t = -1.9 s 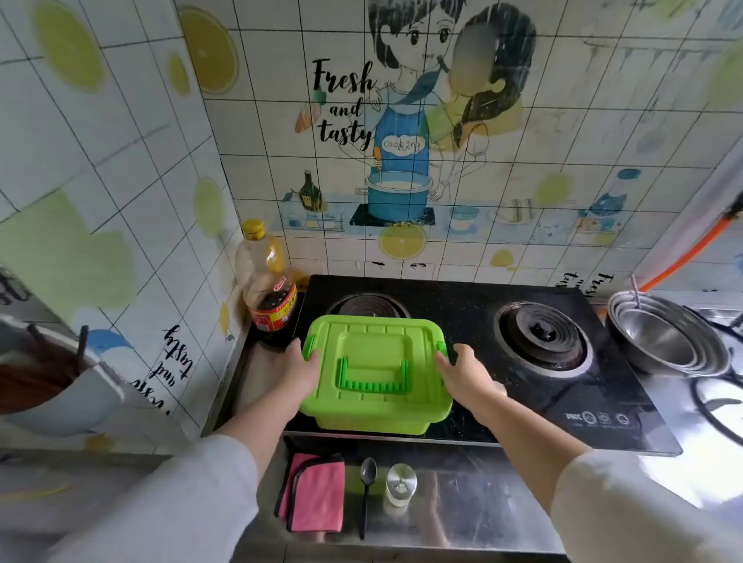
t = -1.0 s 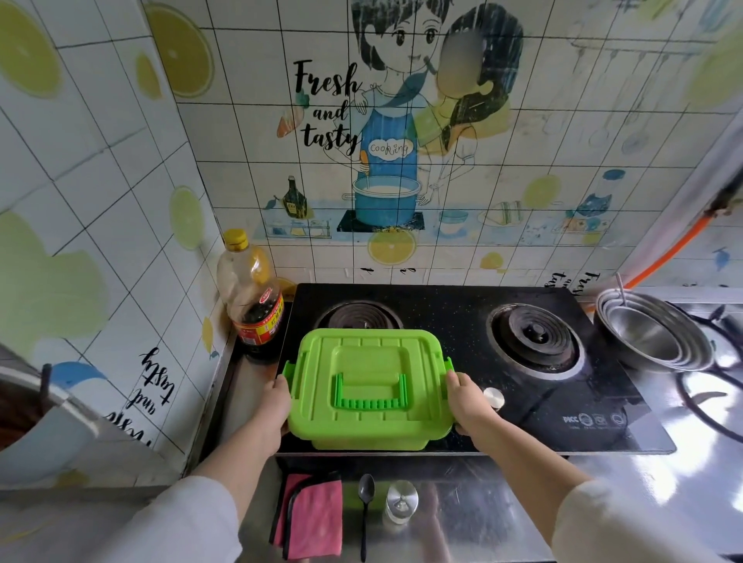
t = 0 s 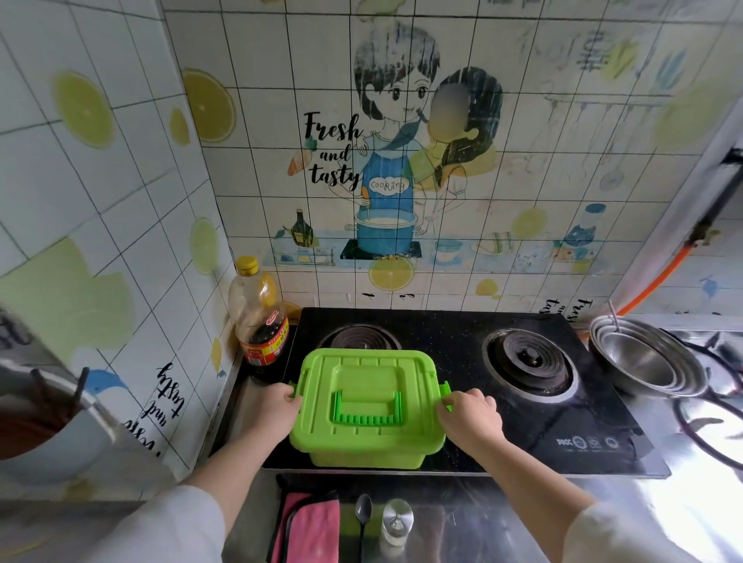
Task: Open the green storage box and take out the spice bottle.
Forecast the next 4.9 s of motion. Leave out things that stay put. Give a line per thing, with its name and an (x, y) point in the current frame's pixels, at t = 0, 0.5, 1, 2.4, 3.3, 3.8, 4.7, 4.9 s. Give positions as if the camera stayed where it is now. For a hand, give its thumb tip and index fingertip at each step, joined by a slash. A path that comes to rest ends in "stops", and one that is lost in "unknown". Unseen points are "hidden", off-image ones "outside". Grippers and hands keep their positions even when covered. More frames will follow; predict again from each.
green plastic box lid: (368, 399) (368, 396) (369, 340) (361, 343) stops
left hand: (299, 395)/(301, 392) (304, 400)/(299, 406) (313, 336)/(306, 327) (329, 346)/(305, 330) (323, 378)/(331, 364) (336, 403)/(339, 375) (348, 406)/(354, 375) (350, 404)/(355, 369)
right hand: (443, 401)/(446, 409) (427, 394)/(440, 410) (420, 337)/(432, 363) (382, 345)/(419, 362) (404, 374)/(427, 355) (390, 399)/(387, 377) (365, 409)/(371, 389) (361, 403)/(373, 378)

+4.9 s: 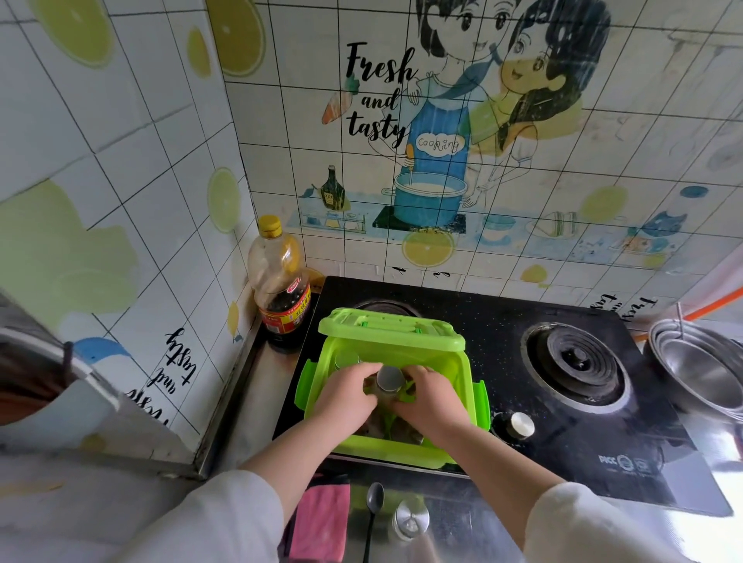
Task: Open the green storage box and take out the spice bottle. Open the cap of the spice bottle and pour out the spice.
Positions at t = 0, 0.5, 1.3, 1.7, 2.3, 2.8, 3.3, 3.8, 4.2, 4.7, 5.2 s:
tall glass spice bottle: (387, 390) (396, 372) (388, 499) (414, 523) (460, 538) (423, 525) (389, 524) (380, 504) (377, 490) stops
flat silver bottle cap: (390, 378) (407, 345) (389, 478) (421, 505) (481, 525) (449, 517) (415, 525) (407, 510) (405, 487) (410, 497) (405, 498)
left hand: (372, 394)/(380, 356) (391, 391)/(386, 345) (403, 536)/(385, 471) (409, 560)/(403, 497) outside/(451, 508) outside/(430, 508) outside/(416, 506) (390, 542)/(410, 483) (392, 528)/(404, 465) (394, 541)/(406, 488) (392, 536)/(401, 487)
right hand: (384, 395)/(399, 367) (400, 380)/(407, 344) (390, 522)/(391, 465) (409, 557)/(413, 500) (461, 551)/(460, 494) (424, 517)/(453, 506) (393, 526)/(412, 510) (396, 522)/(384, 481) (384, 503)/(400, 453) (381, 508)/(401, 473) (383, 514)/(388, 460)

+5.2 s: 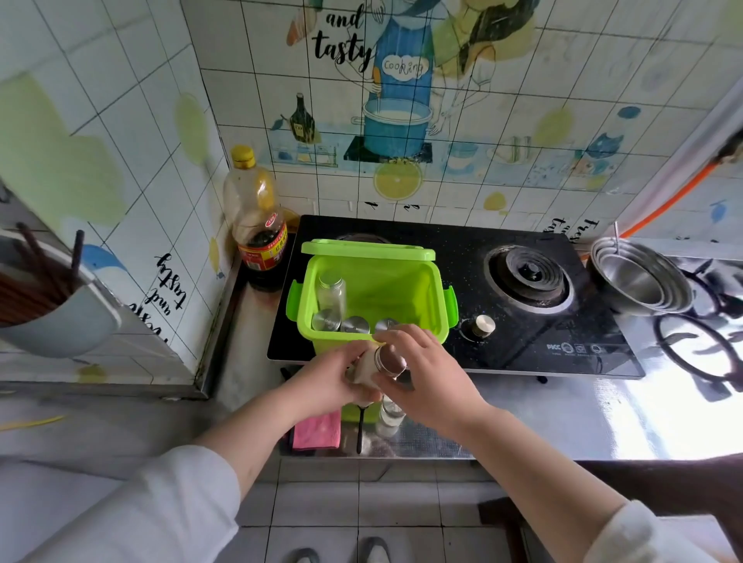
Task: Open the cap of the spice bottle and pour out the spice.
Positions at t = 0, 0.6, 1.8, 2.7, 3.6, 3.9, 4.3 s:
tall glass spice bottle: (369, 368) (372, 361) (381, 369) (406, 385) (392, 390) (401, 378) (390, 374)
flat silver bottle cap: (391, 360) (396, 350) (441, 368) (433, 408) (419, 405) stops
round white bottle seal: hidden hidden (397, 358) (412, 370) (397, 374) (415, 362) (418, 365)
left hand: (382, 398)/(387, 362) (382, 388)/(385, 350) (394, 396)/(384, 344) (416, 409)/(405, 360) (407, 414)/(393, 368) (416, 403)/(401, 352) (403, 400)/(405, 355)
right hand: (374, 375)/(375, 337) (387, 360)/(371, 331) (443, 369)/(428, 354) (430, 412)/(435, 398) (432, 412)/(424, 398) (428, 364)/(421, 346) (416, 377)/(410, 347)

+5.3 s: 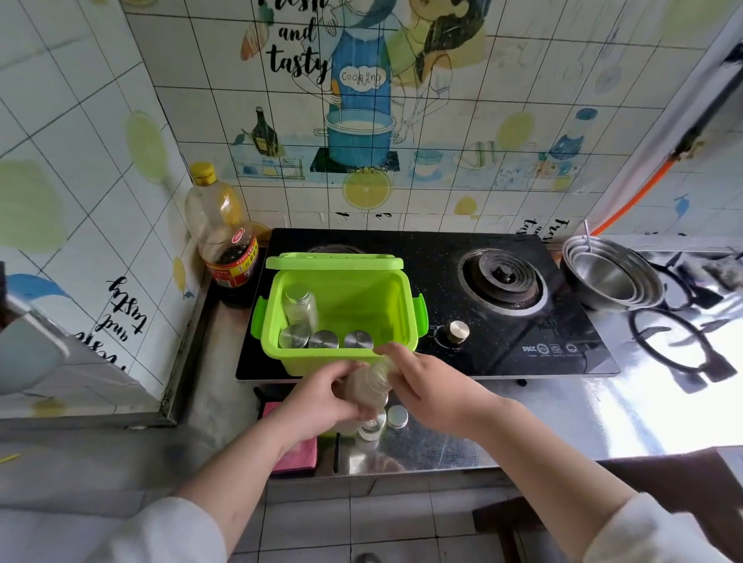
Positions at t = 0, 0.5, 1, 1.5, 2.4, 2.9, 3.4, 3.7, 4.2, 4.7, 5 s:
tall glass spice bottle: (365, 389) (376, 394) (360, 391) (352, 409) (338, 409) (325, 417) (331, 415) (348, 412) (358, 412) stops
round white bottle seal: (384, 371) (414, 378) (420, 415) (405, 439) (398, 442) stops
small glass shaker bottle: (371, 426) (371, 426) (371, 426) (371, 426) (371, 426) (371, 426) (371, 425) (388, 415) (397, 415) stops
steel perforated shaker cap: (373, 419) (373, 419) (373, 419) (373, 419) (373, 419) (373, 419) (372, 418) (390, 408) (400, 409) stops
left hand: (382, 414)/(376, 362) (391, 416)/(379, 366) (371, 417)/(358, 368) (362, 432)/(353, 387) (349, 436)/(341, 391) (334, 441)/(332, 400) (342, 437)/(336, 398) (359, 434)/(353, 395) (370, 432)/(364, 396) (369, 433)/(365, 396) (369, 433)/(358, 382)
right hand: (389, 373)/(377, 349) (415, 364)/(392, 375) (421, 414)/(417, 418) (397, 443)/(410, 425) (391, 415)/(392, 400) (361, 422)/(359, 390) (363, 433)/(368, 398) (376, 420)/(386, 395) (387, 422)/(396, 397) (393, 426)/(400, 397) (391, 422)/(402, 399)

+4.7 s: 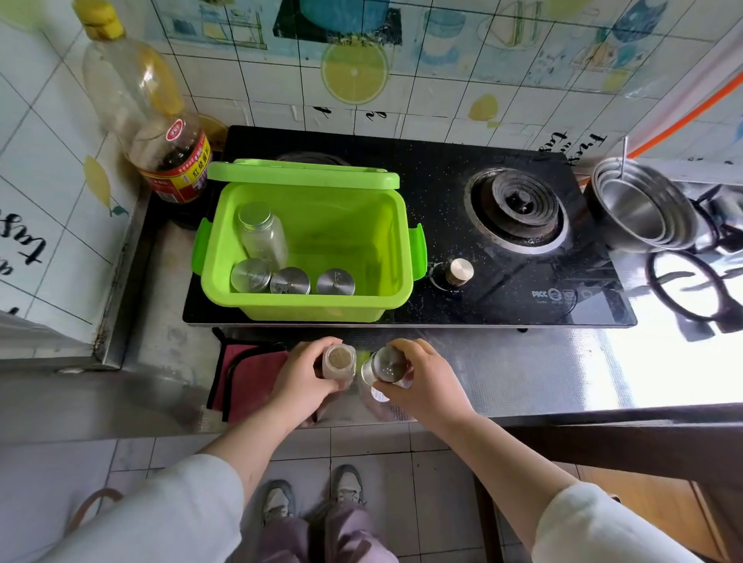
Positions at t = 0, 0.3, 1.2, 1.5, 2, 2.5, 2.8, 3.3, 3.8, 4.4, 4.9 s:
small glass shaker bottle: (384, 369) (386, 370) (327, 342) (323, 346) (317, 349) (314, 353) (308, 357) (307, 350) (304, 344) (303, 349) (306, 353)
steel perforated shaker cap: (390, 363) (392, 363) (350, 330) (346, 340) (342, 345) (341, 348) (329, 361) (330, 354) (331, 343) (330, 349) (348, 352)
left hand: (347, 386)/(344, 344) (347, 387)/(336, 328) (362, 375)/(361, 322) (347, 385)/(356, 346) (340, 394)/(346, 348) (337, 406)/(340, 359) (310, 404)/(334, 360) (327, 392)/(340, 337) (330, 388)/(332, 336) (330, 393)/(326, 340) (324, 392)/(321, 333)
right hand: (375, 383)/(386, 350) (373, 382)/(388, 354) (314, 362)/(345, 297) (307, 357)/(331, 308) (314, 384)/(348, 312) (304, 371)/(339, 318) (301, 371)/(306, 322) (320, 373)/(304, 318) (309, 369)/(316, 307) (296, 370)/(310, 321) (343, 368)/(319, 327)

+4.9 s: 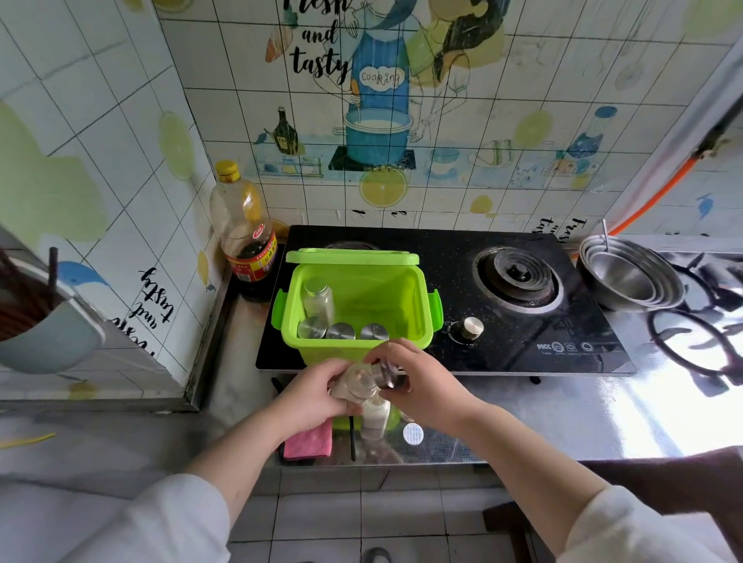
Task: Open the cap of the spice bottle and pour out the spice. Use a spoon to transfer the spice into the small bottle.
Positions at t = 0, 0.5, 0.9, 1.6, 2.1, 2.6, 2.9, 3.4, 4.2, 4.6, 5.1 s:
tall glass spice bottle: (375, 413) (375, 413) (375, 413) (375, 413) (375, 413) (377, 410) (394, 407) (417, 409) (368, 431) (312, 405) (292, 413)
small glass shaker bottle: (354, 384) (359, 384) (388, 392) (375, 411) (350, 408) (345, 425) (359, 424) (378, 411) stops
steel perforated shaker cap: (388, 374) (436, 384) (451, 409) (447, 421) stops
left hand: (369, 410)/(366, 368) (368, 411)/(366, 368) (401, 418)/(395, 378) (390, 436)/(379, 397) (364, 430)/(355, 392) (357, 446)/(350, 409) (372, 444)/(362, 409) (391, 431)/(381, 399) (347, 452)/(365, 408) (324, 433)/(309, 394) (301, 436)/(287, 398)
right hand: (383, 391)/(367, 358) (418, 399)/(431, 371) (438, 420)/(448, 398) (443, 432)/(444, 406) (414, 414)/(415, 385) (374, 423)/(383, 391) (388, 423)/(399, 391) (413, 426)/(418, 393) (368, 445)/(369, 408) (317, 435)/(329, 390) (365, 454)/(352, 450)

